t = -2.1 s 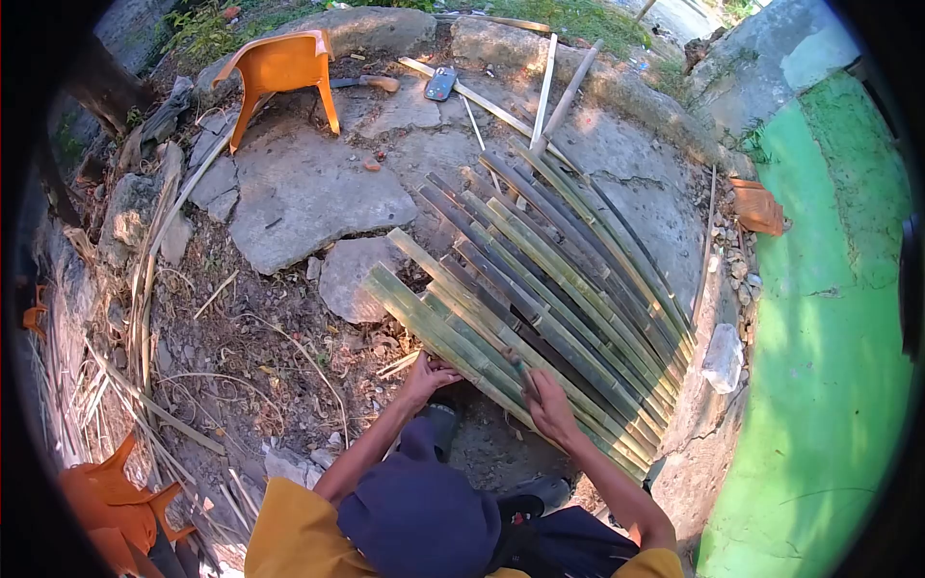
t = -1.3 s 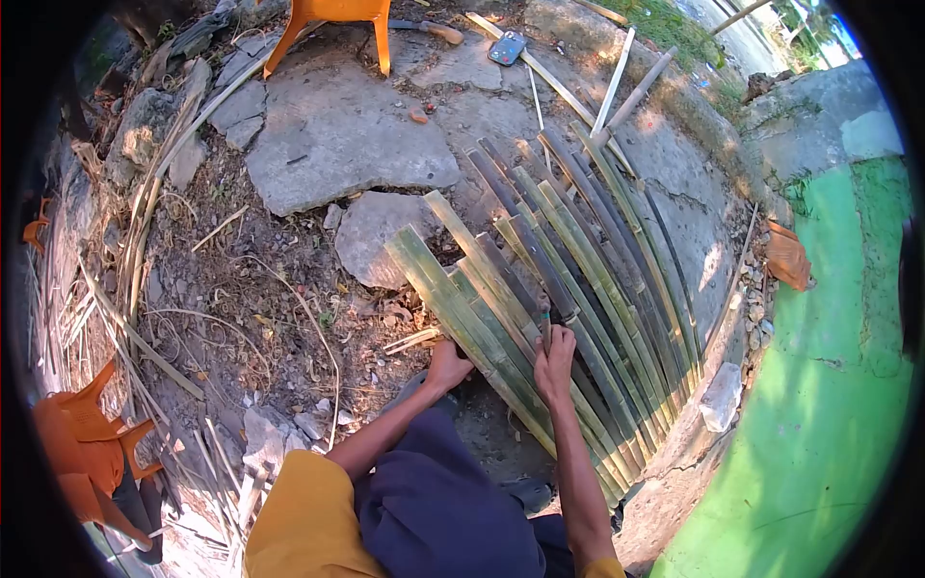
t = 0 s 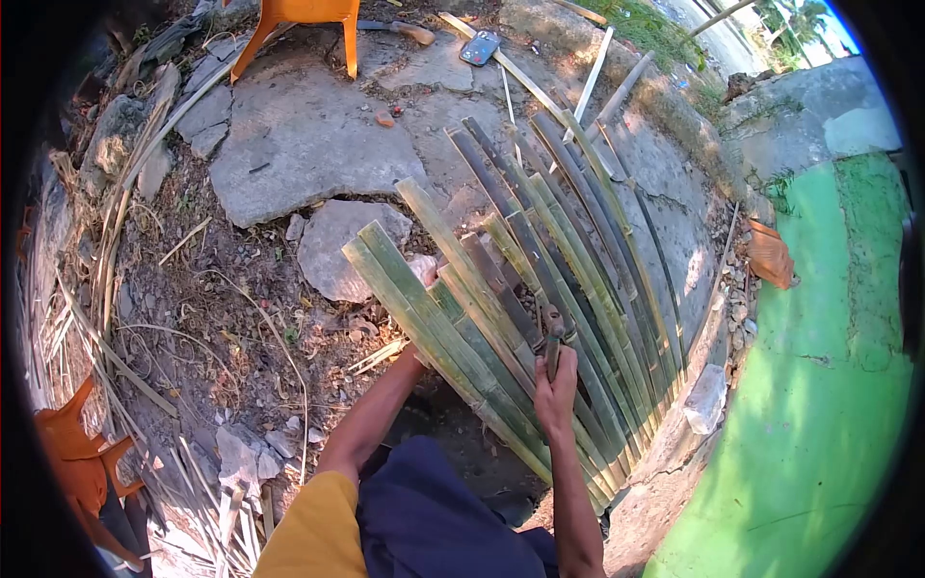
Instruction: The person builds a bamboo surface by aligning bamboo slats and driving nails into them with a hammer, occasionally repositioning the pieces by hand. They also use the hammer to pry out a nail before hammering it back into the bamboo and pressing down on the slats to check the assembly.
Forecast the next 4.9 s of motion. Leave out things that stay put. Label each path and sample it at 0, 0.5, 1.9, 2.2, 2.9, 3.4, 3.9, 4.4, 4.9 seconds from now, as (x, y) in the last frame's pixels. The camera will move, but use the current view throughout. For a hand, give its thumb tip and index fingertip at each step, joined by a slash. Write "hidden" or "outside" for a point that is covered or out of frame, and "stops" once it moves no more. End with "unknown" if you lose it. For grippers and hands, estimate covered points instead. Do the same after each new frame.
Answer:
hammer with teal grip: (552, 354) (542, 351) (550, 357) (547, 353) (537, 363) (520, 366) (532, 373) (660, 464) (597, 447)
bamboo slat panel: (542, 301) (533, 299) (538, 299) (540, 299) (536, 313) (533, 326) stops
pale grey stone: (421, 269) (455, 218) (474, 227) (474, 227) (474, 227) (474, 227) (474, 227) hidden hidden
left hand: (466, 298)/(467, 273) (419, 255)/(441, 223) (433, 254)/(439, 215) (446, 269)/(450, 225) (432, 299)/(421, 264) (372, 358)/(351, 315) (422, 330)/(413, 293) (471, 301)/(476, 271) (466, 270)/(463, 264)
right hand: (540, 354)/(549, 353) (529, 352)/(537, 347) (539, 355)/(546, 350) (535, 354)/(543, 349) (525, 367)/(534, 354) (509, 371)/(517, 360) (538, 383)/(542, 371) (659, 477)/(666, 467) (596, 449)/(600, 444)

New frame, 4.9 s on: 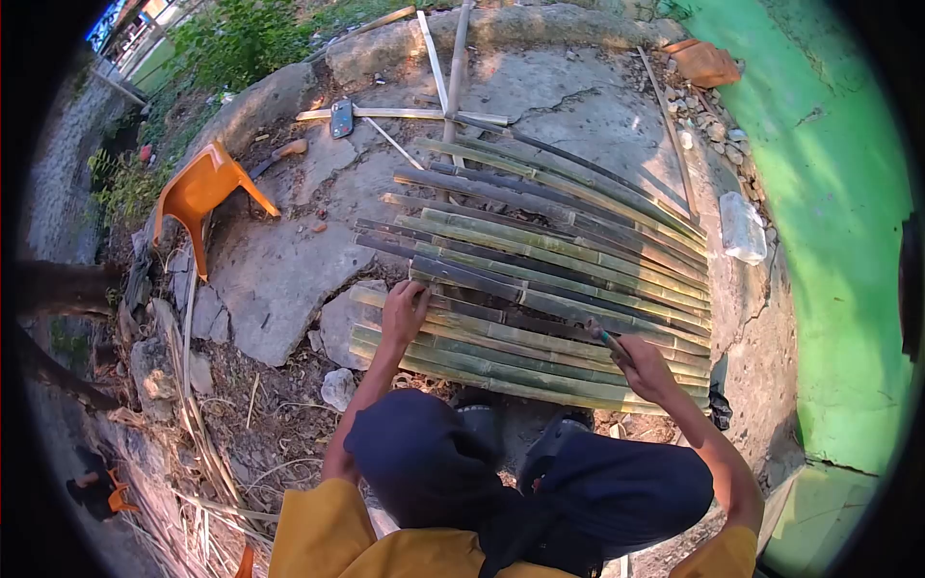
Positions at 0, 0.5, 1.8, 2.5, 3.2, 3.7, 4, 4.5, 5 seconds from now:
hammer with teal grip: (617, 351) (602, 302) (478, 268) (466, 279) (469, 277) (467, 280) (464, 284) (465, 291) (461, 304)
left hand: (427, 289)/(423, 286) (419, 264)/(412, 261) (411, 266)/(407, 268) (418, 271)/(411, 273) (417, 277)/(410, 276) (416, 281)/(411, 282) (416, 281)/(410, 279) (417, 280)/(410, 278) (418, 288)/(410, 279)
right hand: (618, 354)/(618, 348) (608, 317)/(606, 304) (465, 290)/(479, 276) (468, 293)/(477, 282) (466, 298)/(474, 280) (467, 302)/(475, 283) (467, 302)/(473, 285) (464, 301)/(470, 290) (458, 313)/(461, 310)

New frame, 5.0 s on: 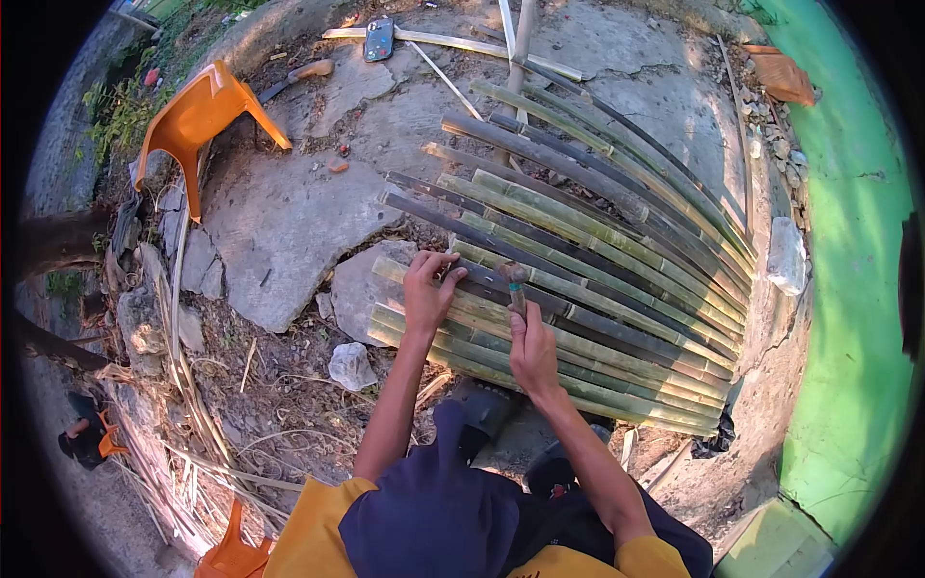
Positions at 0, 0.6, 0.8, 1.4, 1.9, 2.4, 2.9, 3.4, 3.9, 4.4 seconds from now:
hammer with teal grip: (517, 299) (497, 300) (517, 288) (505, 300) (509, 295) (507, 303) (526, 288) (501, 281) (506, 264) (512, 233)
right hand: (514, 311)/(516, 306) (503, 312)/(509, 316) (510, 302)/(517, 306) (507, 309)/(517, 313) (509, 304)/(518, 306) (504, 318)/(514, 319) (516, 297)/(521, 301) (501, 289)/(512, 295) (501, 275)/(511, 282) (509, 244)/(510, 253)

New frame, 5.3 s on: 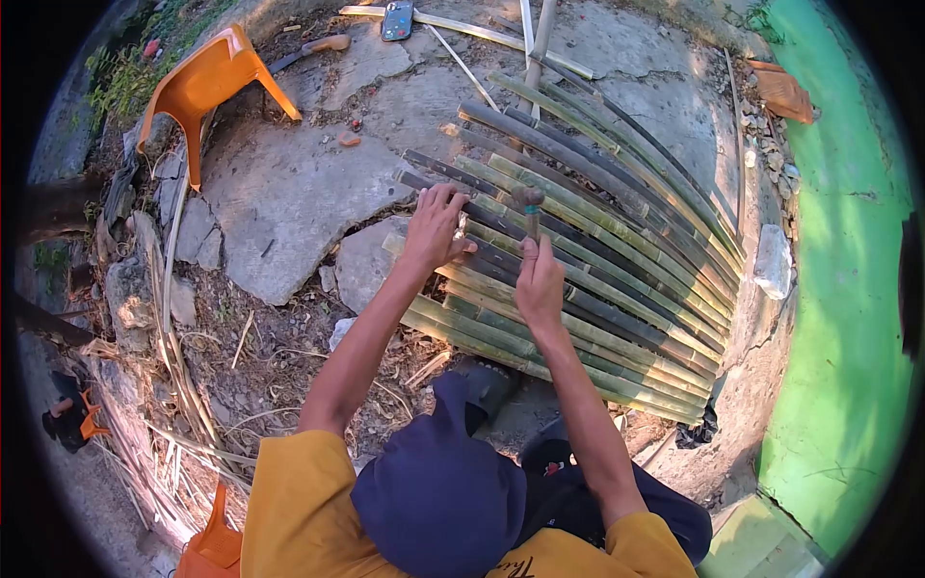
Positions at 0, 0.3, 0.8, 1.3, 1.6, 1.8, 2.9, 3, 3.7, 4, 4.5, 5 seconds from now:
hammer with teal grip: (532, 224) (525, 234) (532, 248) (521, 248) (656, 246) (706, 271) (664, 339) (635, 326) (516, 255) (510, 259) (504, 267) (513, 253)
left hand: (471, 241)/(468, 192) (470, 243)/(469, 192) (467, 244)/(466, 195) (467, 241)/(466, 193) (504, 246)/(499, 196) (521, 225)/(510, 178) (480, 249)/(479, 242) (479, 247)/(476, 241) (473, 235)/(464, 235) stops
right hand: (527, 236)/(527, 243) (521, 247)/(525, 256) (527, 254)/(528, 257) (518, 257)/(526, 270) (656, 258)/(657, 271) (707, 282)/(705, 294) (667, 347)/(666, 353) (638, 339)/(637, 343) (519, 268)/(526, 273) (523, 266)/(530, 266) (509, 279)/(519, 280) (515, 262)/(524, 269)

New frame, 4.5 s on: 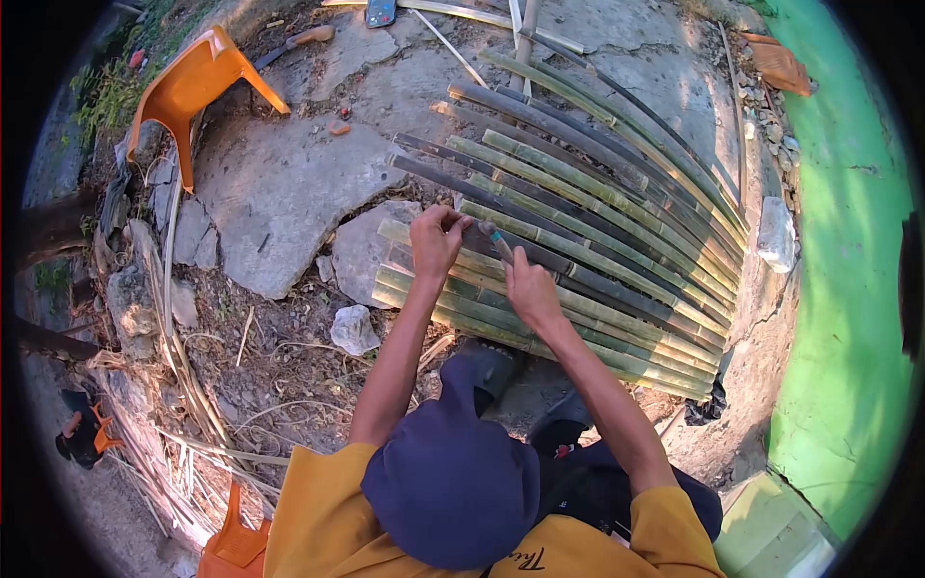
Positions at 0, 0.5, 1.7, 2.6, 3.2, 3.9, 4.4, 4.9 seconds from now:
hammer with teal grip: (502, 246) (510, 231) (675, 408) (713, 400) (711, 397) (713, 397) (715, 403) (736, 428)
left hand: (466, 215)/(459, 214) (467, 212)/(458, 215) (524, 250)/(520, 200) (547, 243)/(531, 193) (479, 245)/(457, 210) (514, 291)/(503, 243) (490, 251)/(452, 216) (474, 229)/(449, 208)
right hand: (508, 258)/(518, 258) (513, 240)/(523, 247) (676, 412)/(671, 414) (709, 394)/(714, 395) (703, 393)/(708, 397) (701, 392)/(706, 399) (703, 396)/(709, 404) (718, 411)/(724, 421)

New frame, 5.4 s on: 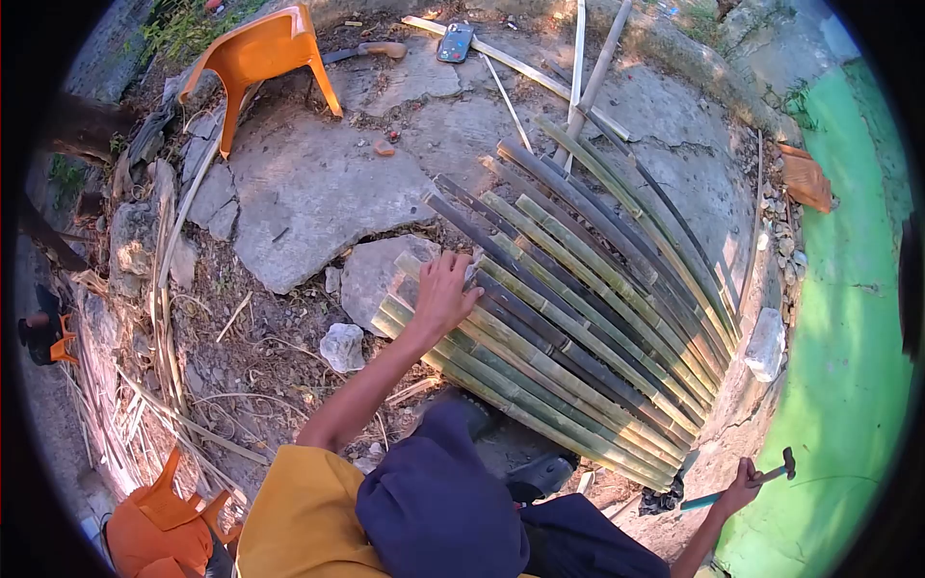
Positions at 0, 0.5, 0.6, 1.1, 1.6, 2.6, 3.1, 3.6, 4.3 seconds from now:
hammer with teal grip: (752, 483) (578, 353) (549, 350) (539, 357) (555, 353) (531, 340) (526, 343) (518, 338) (523, 336)
small metal nail: hidden (525, 357) (507, 355) hidden hidden (504, 296) stops
left hand: (479, 283)/(471, 256) (510, 354)/(516, 333) (500, 356)/(505, 342) (494, 349)/(503, 338) (483, 281)/(489, 271) (497, 290)/(506, 274) (499, 291)/(503, 281) (494, 290)/(503, 261) (496, 291)/(500, 270)
right hand: (745, 456)/(748, 465) (539, 353)/(568, 346) (509, 348)/(537, 343) (503, 350)/(529, 343) (536, 346)/(546, 350) (523, 335)/(519, 330) (518, 340)/(518, 331) stops

